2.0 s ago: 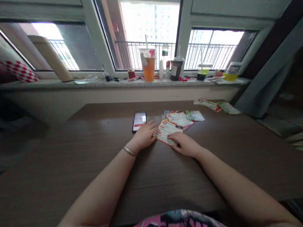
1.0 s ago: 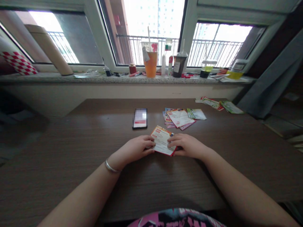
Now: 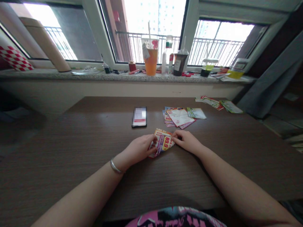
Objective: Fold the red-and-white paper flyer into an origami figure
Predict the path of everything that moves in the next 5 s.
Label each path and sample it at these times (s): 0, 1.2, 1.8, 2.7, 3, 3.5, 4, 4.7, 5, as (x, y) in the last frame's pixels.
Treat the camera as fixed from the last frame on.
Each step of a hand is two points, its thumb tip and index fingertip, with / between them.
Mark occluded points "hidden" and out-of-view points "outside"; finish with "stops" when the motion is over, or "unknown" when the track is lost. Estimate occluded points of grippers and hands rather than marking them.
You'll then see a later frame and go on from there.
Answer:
red-and-white paper flyer: (161, 142) (163, 142) (162, 147) (162, 149) (160, 150) (159, 152) (164, 143) (164, 138) (163, 138)
left hand: (156, 148)/(157, 142) (159, 150)/(164, 144) (158, 150)/(161, 145) (158, 149)/(160, 138) (156, 144)/(154, 137) (156, 144)/(155, 138) (162, 153)/(165, 149) (156, 144)/(162, 143) (156, 147)/(163, 142)
right hand: (172, 139)/(173, 140) (171, 142)/(169, 141) (170, 142)/(166, 140) (167, 142)/(163, 139) (166, 146)/(162, 140) (165, 148)/(161, 142) (168, 141)/(166, 136) stops

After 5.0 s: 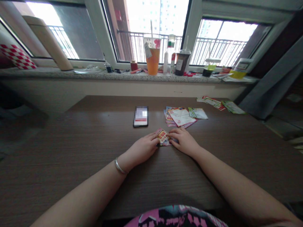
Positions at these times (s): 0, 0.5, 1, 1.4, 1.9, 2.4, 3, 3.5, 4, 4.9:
left hand: (156, 146)/(163, 141) (160, 156)/(166, 140) (160, 159)/(167, 145) (160, 158)/(168, 146) (160, 154)/(166, 144) stops
right hand: (170, 141)/(166, 136) (169, 139)/(165, 134) (170, 138)/(166, 134) (170, 138)/(167, 133) (170, 145)/(166, 143) (170, 142)/(167, 142) (169, 144)/(166, 144) (173, 141)/(172, 142) (178, 139)/(176, 140) (185, 136)/(184, 138)

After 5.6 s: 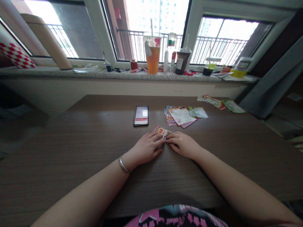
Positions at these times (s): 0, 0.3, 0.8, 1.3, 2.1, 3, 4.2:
left hand: (162, 151)/(167, 141) (162, 150)/(168, 140) (162, 149)/(167, 140) (158, 148)/(161, 143) (148, 143)/(156, 144) (140, 144)/(145, 148) (158, 144)/(159, 144)

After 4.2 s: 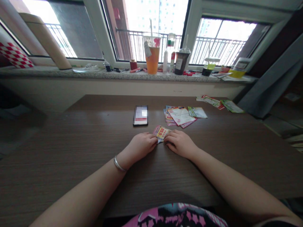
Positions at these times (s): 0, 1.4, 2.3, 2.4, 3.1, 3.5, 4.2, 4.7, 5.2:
left hand: (156, 143)/(157, 143) (159, 140)/(157, 142) (154, 137)/(151, 140) (153, 137)/(150, 139) (151, 140)/(153, 138) (154, 141)/(154, 141) (158, 144)/(160, 143) (149, 139)/(147, 141) (142, 139)/(141, 141)
right hand: (167, 144)/(165, 142) (170, 140)/(170, 141) (177, 137)/(176, 137) (178, 137)/(177, 137) (180, 134)/(179, 134) (169, 140)/(169, 139) (164, 144)/(164, 144) (170, 139)/(171, 141) (174, 139)/(175, 141)

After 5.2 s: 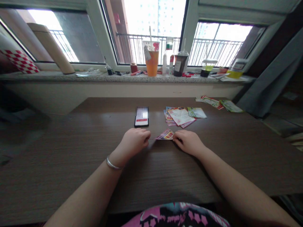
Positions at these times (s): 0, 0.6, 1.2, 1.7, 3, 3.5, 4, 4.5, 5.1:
red-and-white paper flyer: (167, 135) (166, 142) (165, 142) (162, 143) (161, 142) (162, 144) (167, 138) (167, 141) (165, 144)
left hand: (146, 139)/(146, 141) (159, 149)/(159, 146) (162, 148)/(162, 145) (155, 148)/(159, 138) (158, 149)/(159, 138) (154, 147)/(150, 126) (155, 149)/(154, 134) (153, 151)/(163, 144) (162, 160)/(165, 147)
right hand: (174, 139)/(175, 140) (173, 146)/(175, 147) (173, 141)/(172, 142) (167, 145)/(165, 139) (169, 146)/(171, 146) (171, 142)/(174, 145) (177, 136)/(180, 139) (177, 140)/(180, 143) (174, 143)/(179, 147)

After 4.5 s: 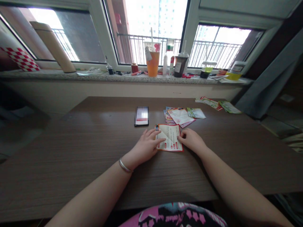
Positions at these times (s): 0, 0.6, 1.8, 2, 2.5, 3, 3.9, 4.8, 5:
left hand: (156, 147)/(165, 141) (165, 155)/(168, 143) (163, 149)/(166, 143) (163, 148)/(163, 145) (159, 141)/(158, 143) (159, 139)/(155, 141) (159, 140)/(157, 142) (164, 142)/(168, 137) (165, 144)/(168, 138)
right hand: (178, 137)/(181, 140) (175, 140)/(181, 143) (173, 146)/(166, 141) (172, 147)/(166, 141) (173, 145)/(167, 139) (174, 138)/(174, 139) (173, 139)/(171, 137) stops

